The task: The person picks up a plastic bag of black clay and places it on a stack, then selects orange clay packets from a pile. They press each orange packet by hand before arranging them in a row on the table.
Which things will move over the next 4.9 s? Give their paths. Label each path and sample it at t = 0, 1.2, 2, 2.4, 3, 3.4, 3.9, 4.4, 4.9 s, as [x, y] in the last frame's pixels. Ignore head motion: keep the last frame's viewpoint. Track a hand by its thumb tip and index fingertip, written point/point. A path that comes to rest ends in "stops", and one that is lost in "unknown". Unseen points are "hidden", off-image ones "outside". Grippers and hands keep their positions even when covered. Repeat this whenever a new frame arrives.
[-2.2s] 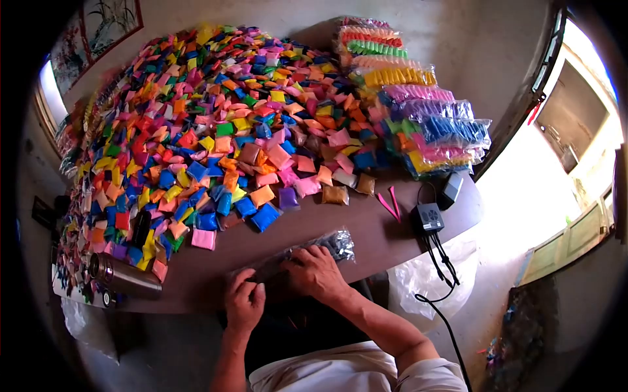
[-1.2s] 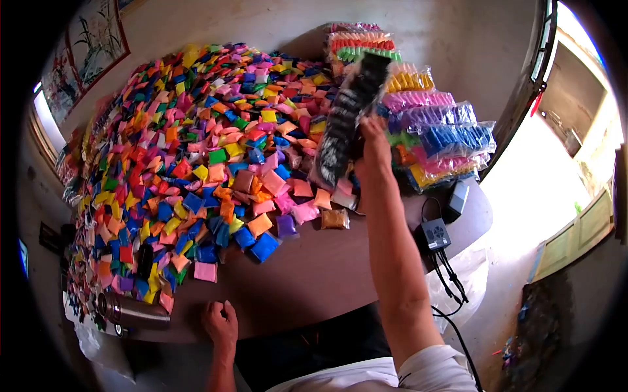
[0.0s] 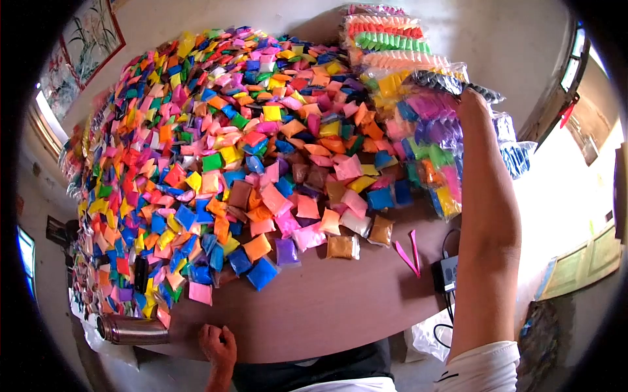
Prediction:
right hand: [452, 98]/[460, 97] [452, 85]/[466, 84] [373, 78]/[374, 77] [295, 272]/[299, 269] [282, 307]/[283, 300] [282, 307]/[282, 302] [282, 310]/[281, 303] [254, 257]/[254, 253] [250, 248]/[252, 232]

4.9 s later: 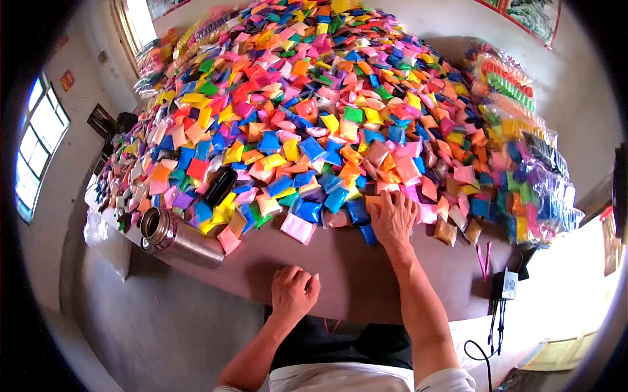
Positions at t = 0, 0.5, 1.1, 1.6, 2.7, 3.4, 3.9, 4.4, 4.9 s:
pale orange clay packet: [374, 203] [380, 203] [324, 264] [317, 269] [312, 264] [399, 207] stops
orange clay packet: [349, 174] [349, 174] [349, 174] [349, 174] [349, 174] [349, 174] [359, 199] [307, 257] [308, 267]
left hand: [316, 274]/[308, 280] [316, 275]/[309, 280] [320, 278]/[309, 284] [322, 279]/[311, 278] [316, 274]/[309, 277] [318, 275]/[309, 281] [318, 275]/[307, 283] [306, 270]/[302, 269] [306, 271]/[306, 271]
right hand: [374, 203]/[383, 190] [383, 203]/[391, 188] [327, 256]/[323, 247] [316, 272]/[311, 264] [316, 262]/[312, 259] [404, 187]/[413, 179] [370, 209]/[370, 204] [317, 277]/[315, 267] [315, 258]/[318, 254]

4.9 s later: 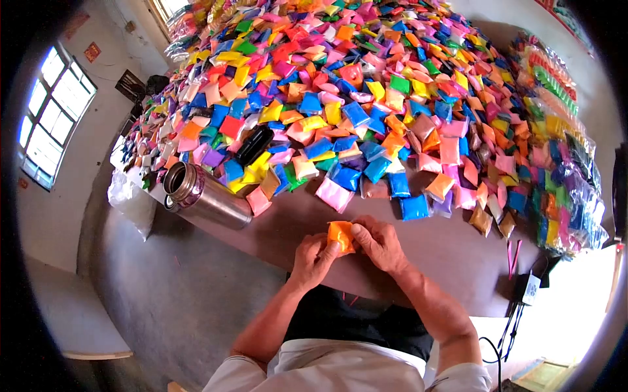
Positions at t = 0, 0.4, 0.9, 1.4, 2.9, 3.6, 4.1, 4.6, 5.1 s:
orange clay packet: [341, 237] [353, 241] [354, 238] [352, 235] [349, 235] [320, 208] [290, 211] [289, 206] [289, 206]
left hand: [339, 241]/[338, 241] [352, 250]/[341, 249] [351, 245]/[340, 246] [350, 244]/[339, 249] [349, 245]/[339, 245] [354, 253]/[341, 255] [351, 259]/[346, 241] [351, 254]/[344, 251] [352, 251]/[341, 254]
right hand: [350, 229]/[353, 224] [349, 235]/[344, 232] [347, 237]/[343, 237] [348, 237]/[346, 237] [349, 236]/[345, 236] [323, 203]/[330, 196] [299, 208]/[302, 196] [312, 193]/[313, 191] [392, 146]/[411, 132]

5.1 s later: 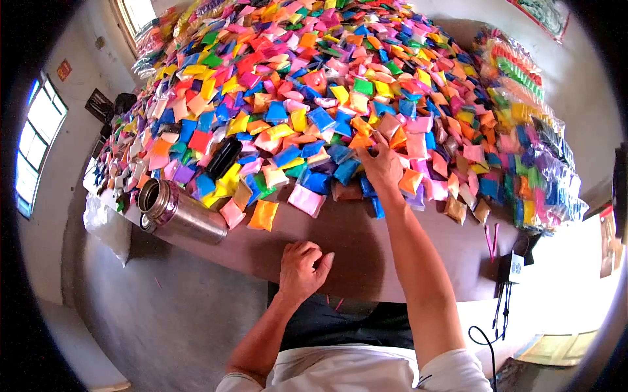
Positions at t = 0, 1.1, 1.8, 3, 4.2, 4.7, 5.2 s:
orange clay packet: [361, 143] [332, 242] stops
right hand: [359, 147]/[377, 131] [327, 242]/[322, 236] [327, 243]/[322, 240] [331, 245]/[326, 241] [330, 239]/[323, 238] [331, 242]/[326, 238] [329, 245]/[324, 241]

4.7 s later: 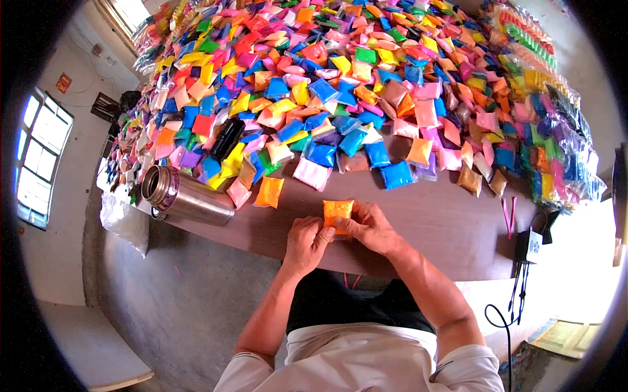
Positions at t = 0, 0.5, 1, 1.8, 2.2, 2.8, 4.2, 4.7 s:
orange clay packet: [338, 215] [341, 218] [343, 219] [298, 197] [294, 195] stops
orange clay packet: [405, 106] [405, 106] [405, 106] [405, 106] [405, 106] [405, 106] [339, 223] [337, 224]
left hand: [334, 226]/[327, 233] [336, 228]/[327, 234] [336, 228]/[326, 234] [343, 237]/[332, 236] [341, 238]/[333, 238] [344, 237]/[335, 237] [339, 235]/[331, 231] [338, 233]/[329, 232]
right hand: [336, 217]/[331, 212] [334, 220]/[330, 215] [336, 219]/[330, 216] [300, 192]/[305, 183] [297, 197]/[297, 180] [303, 185]/[307, 183] [336, 224]/[330, 215] [339, 216]/[335, 219]

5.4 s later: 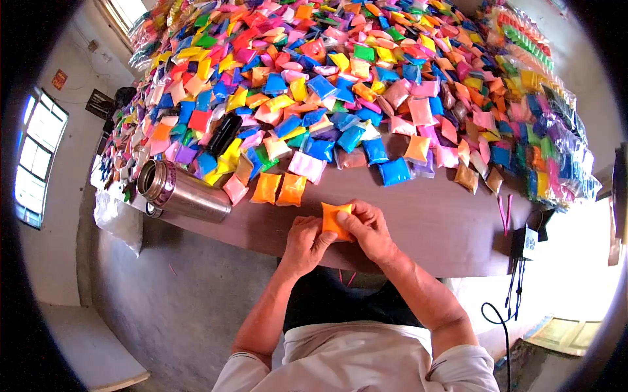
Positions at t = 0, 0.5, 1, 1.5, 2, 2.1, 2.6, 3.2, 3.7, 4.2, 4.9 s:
orange clay packet: [338, 220] [337, 225] [331, 216] [336, 217] [341, 192] [331, 195] [314, 190] [311, 195] stops
orange clay packet: [364, 91] [364, 91] [364, 91] [364, 91] [364, 91] [364, 91] [364, 91] [364, 91] [361, 90] [374, 100] [340, 222]
left hand: [338, 230]/[330, 229] [329, 229]/[330, 235] [332, 228]/[330, 227] [335, 230]/[326, 232] [340, 232]/[324, 241] [342, 234]/[326, 240] [344, 237]/[326, 242] [346, 237]/[330, 241] [345, 238]/[329, 242] [345, 237]/[328, 241] [345, 234]/[330, 236]
right hand: [342, 211]/[337, 213] [341, 226]/[331, 222] [334, 219]/[329, 215] [336, 217]/[329, 211] [345, 184]/[349, 173] [334, 187]/[340, 176] [316, 181]/[322, 171] [314, 191]/[315, 181] [356, 98]/[359, 87] [366, 99]/[371, 95] [345, 220]/[340, 215]

